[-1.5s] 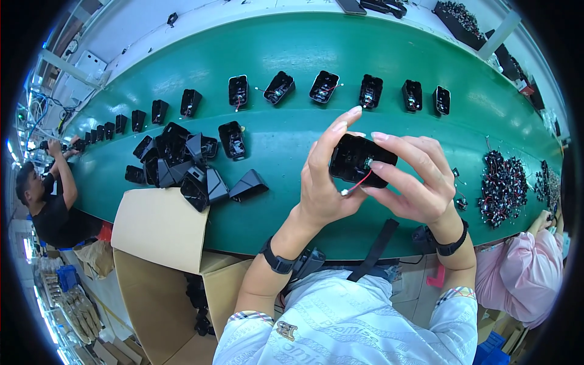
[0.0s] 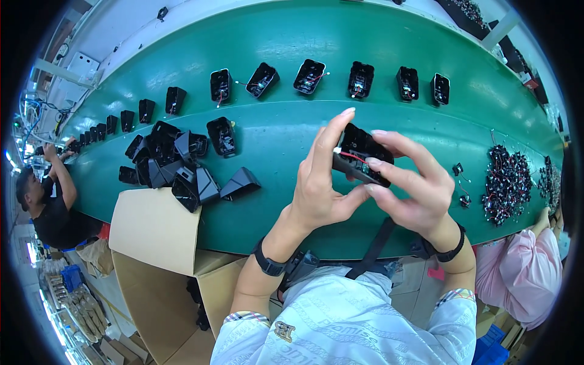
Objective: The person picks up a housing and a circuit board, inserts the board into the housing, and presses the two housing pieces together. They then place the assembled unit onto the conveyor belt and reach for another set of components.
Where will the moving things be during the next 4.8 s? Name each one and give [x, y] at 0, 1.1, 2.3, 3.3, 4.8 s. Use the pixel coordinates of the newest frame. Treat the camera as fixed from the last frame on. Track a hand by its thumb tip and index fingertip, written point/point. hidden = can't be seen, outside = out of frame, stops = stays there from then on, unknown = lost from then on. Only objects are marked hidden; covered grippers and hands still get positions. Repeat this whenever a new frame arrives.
black plastic housing: [362, 155] [463, 71] [456, 92] stops
black plastic housing: [240, 183] [240, 183] [240, 183] [340, 120] [371, 145]
small circuit board with red wire: [464, 200] hidden [461, 199] [396, 134] [396, 134]
left hand: [373, 182]/[343, 112] [373, 163]/[356, 118] [261, 189]/[242, 165] [327, 104]/[347, 95] [364, 129]/[373, 121]
right hand: [371, 184]/[375, 160] [461, 92]/[462, 85] [453, 209]/[463, 193] [399, 138]/[400, 121] [382, 164]/[381, 156]

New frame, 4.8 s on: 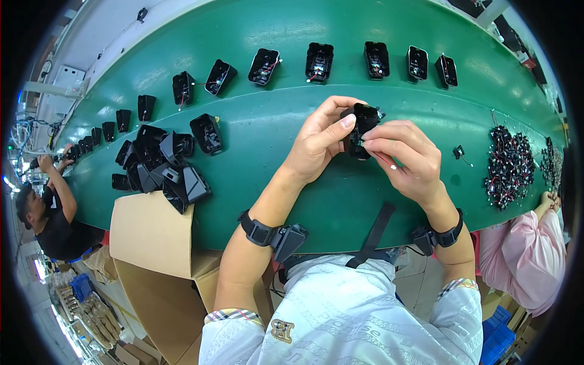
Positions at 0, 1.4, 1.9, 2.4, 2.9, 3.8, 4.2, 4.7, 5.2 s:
black plastic housing: [362, 130] [390, 135] [419, 92] [470, 76] [469, 80] [455, 74] stops
black plastic housing: [206, 134] [206, 134] [206, 134] [206, 134] [206, 134] [206, 134] [206, 134] [266, 122] [335, 115]
small circuit board with red wire: [386, 119] [386, 119] [386, 119] [386, 119] [386, 119] [386, 119] [372, 133] [376, 133] [381, 134]
left hand: [352, 115]/[362, 105] [369, 144]/[368, 123] [324, 101]/[331, 106] [337, 105]/[341, 110] [343, 109]/[343, 114] [346, 108]/[344, 113] [282, 94]/[269, 83] [246, 128]/[230, 105] [330, 118]/[317, 93]
right hand: [375, 151]/[373, 143] [426, 123]/[380, 119] [434, 109]/[431, 113] [469, 91]/[468, 83] [473, 99]/[468, 86] [487, 97]/[481, 78] [382, 126]/[374, 110] [370, 139]/[372, 133] [360, 132]/[358, 120]

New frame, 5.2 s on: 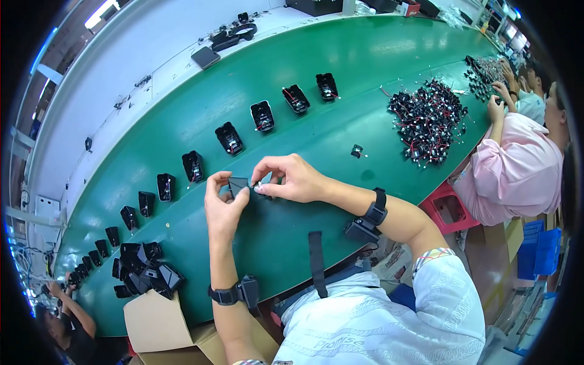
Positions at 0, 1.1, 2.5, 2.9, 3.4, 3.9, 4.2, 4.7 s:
black plastic housing: [239, 187] [241, 185] [253, 185] [257, 186] [252, 183] [249, 184] [253, 187] [262, 194]
small circuit board with red wire: [259, 187] [259, 189] [263, 193] [264, 190] [258, 186] [255, 188] [262, 192] [268, 199]
left hand: [241, 189]/[227, 175] [269, 197]/[234, 157] [279, 197]/[250, 161] [280, 198]/[257, 164] [279, 194]/[249, 158] [276, 195]/[247, 158] [280, 202]/[253, 157] [286, 217]/[269, 165]
right hand: [262, 189]/[258, 181] [273, 183]/[269, 178] [277, 189]/[276, 183] [277, 188]/[275, 182] [275, 185]/[268, 179] [279, 190]/[267, 181] [281, 193]/[272, 185] [283, 199]/[279, 192]

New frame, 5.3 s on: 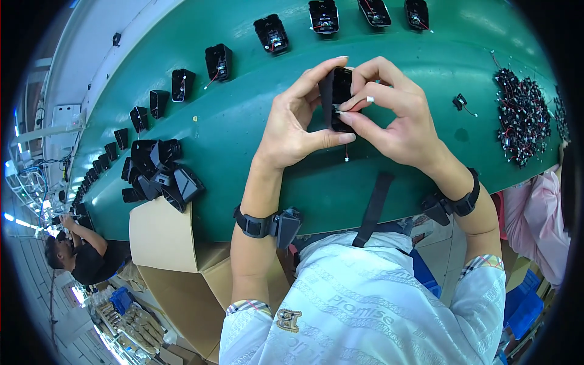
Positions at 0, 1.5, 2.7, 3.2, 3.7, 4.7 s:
black plastic housing: [338, 100] [325, 84] [346, 92] [352, 91] [350, 91] [361, 92]
small circuit board with red wire: [339, 110] [324, 96] hidden hidden hidden hidden
left hand: [355, 144]/[341, 59] [344, 126]/[310, 45] [365, 118]/[323, 53] [358, 115]/[340, 69] [357, 113]/[342, 67] [356, 110]/[348, 66]
right hand: [350, 116]/[351, 107] [355, 116]/[348, 91] [373, 98]/[355, 93] [382, 92]/[349, 84] [373, 100]/[373, 103] [394, 77]/[361, 78]

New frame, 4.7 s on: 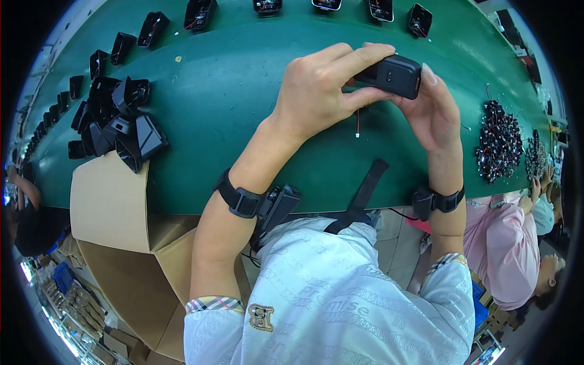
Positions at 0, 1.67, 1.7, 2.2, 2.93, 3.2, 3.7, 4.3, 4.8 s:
black plastic housing: [391, 75] [387, 72] [390, 73] [429, 34] [441, 35] [444, 36] [447, 29] stops
bunch of black housings: [137, 128] [137, 128] [137, 128] [137, 128] [137, 128] [137, 128] [137, 128] [124, 142] [174, 125]
small circuit board with red wire: [361, 105] [361, 105] [361, 105] [361, 105] [361, 105] [361, 105] [361, 105] [358, 93] [367, 95]
left hand: [375, 90]/[391, 48] [371, 55]/[363, 49] [366, 49]/[363, 48] [362, 59]/[355, 53] [360, 81]/[360, 73] [360, 82]/[361, 76] [347, 67]/[346, 58] [155, 77]/[117, 71] [201, 93]/[170, 63]
right hand: [427, 72]/[392, 63] [378, 108]/[380, 86] [391, 107]/[383, 80] [425, 63]/[430, 45] [445, 52]/[446, 41] [448, 54]/[448, 42] [449, 57]/[452, 35] [361, 98]/[351, 90] [363, 95]/[356, 91]

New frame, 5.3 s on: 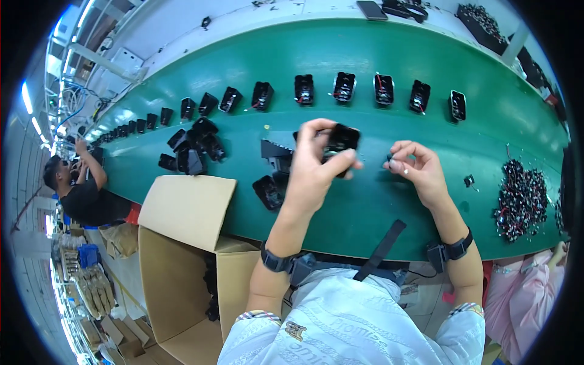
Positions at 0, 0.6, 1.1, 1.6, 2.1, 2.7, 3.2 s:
black plastic housing: [340, 149] [387, 154] [392, 154] [393, 158] [391, 164] [441, 124] [475, 114]
left hand: [350, 149]/[331, 121] [377, 141]/[390, 130] [381, 143]/[392, 130] [377, 140]/[389, 133] [388, 140]/[380, 153] [382, 142]/[384, 144] [406, 181]/[407, 172]
right hand: [394, 163]/[395, 156] [395, 164]/[398, 157] [396, 168]/[399, 162] [390, 182]/[395, 165] [400, 178]/[402, 175] [441, 146]/[446, 140] [478, 126]/[479, 121]

